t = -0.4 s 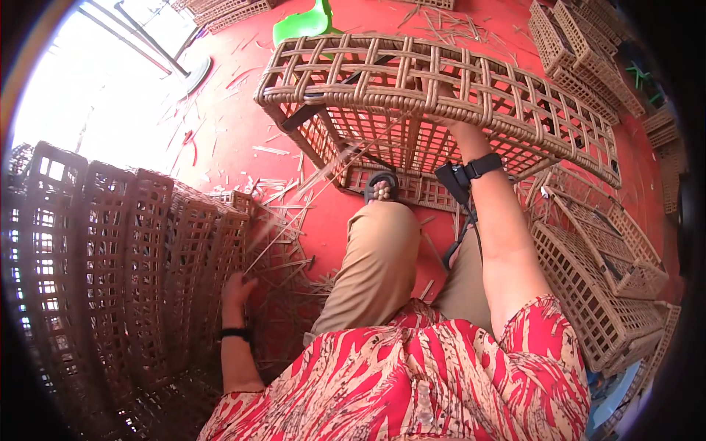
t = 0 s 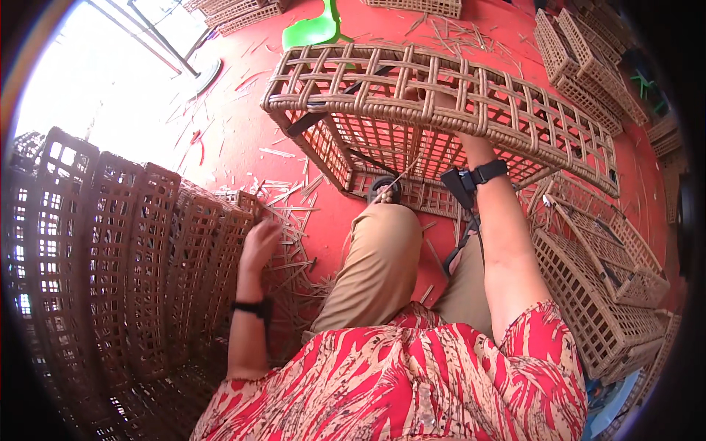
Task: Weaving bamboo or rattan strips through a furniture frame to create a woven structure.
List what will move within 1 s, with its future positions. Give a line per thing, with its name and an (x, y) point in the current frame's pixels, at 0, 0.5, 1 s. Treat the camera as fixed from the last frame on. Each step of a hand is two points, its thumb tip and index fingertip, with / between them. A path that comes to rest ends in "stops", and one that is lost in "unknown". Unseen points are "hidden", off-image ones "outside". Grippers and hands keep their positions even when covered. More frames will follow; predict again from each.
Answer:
left hand: (283, 233)/(283, 229) (415, 104)/(405, 90) (421, 114)/(422, 107)
right hand: (435, 97)/(437, 86) (424, 112)/(428, 96) (433, 108)/(433, 101)

